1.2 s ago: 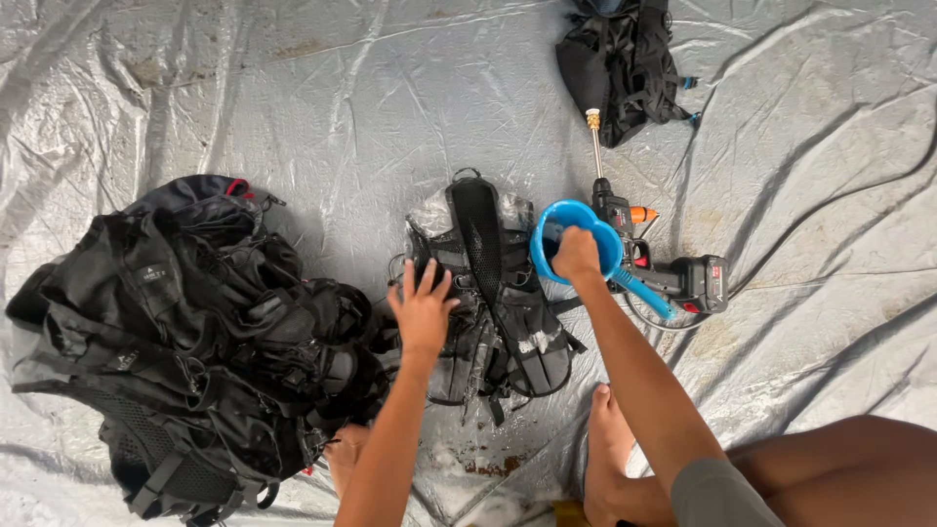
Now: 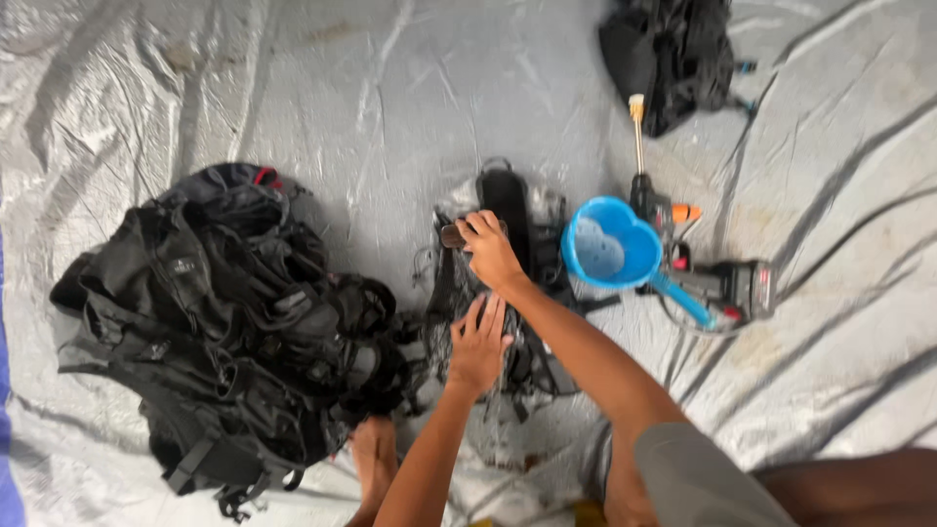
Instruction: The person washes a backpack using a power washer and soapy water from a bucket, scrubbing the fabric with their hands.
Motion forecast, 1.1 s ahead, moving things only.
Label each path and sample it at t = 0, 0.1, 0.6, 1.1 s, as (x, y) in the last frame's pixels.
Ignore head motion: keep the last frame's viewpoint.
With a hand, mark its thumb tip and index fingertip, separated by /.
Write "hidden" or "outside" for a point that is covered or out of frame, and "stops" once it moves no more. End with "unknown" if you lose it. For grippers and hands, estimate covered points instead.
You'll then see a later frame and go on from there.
brown scrub brush: (460, 234) (462, 288) (467, 244) (467, 231)
left hand: (517, 341)/(507, 305) (518, 345)/(505, 324) (520, 341)/(510, 302) (517, 343)/(510, 303)
right hand: (455, 257)/(448, 236) (467, 303)/(448, 284) (461, 267)/(450, 236) (461, 246)/(448, 228)

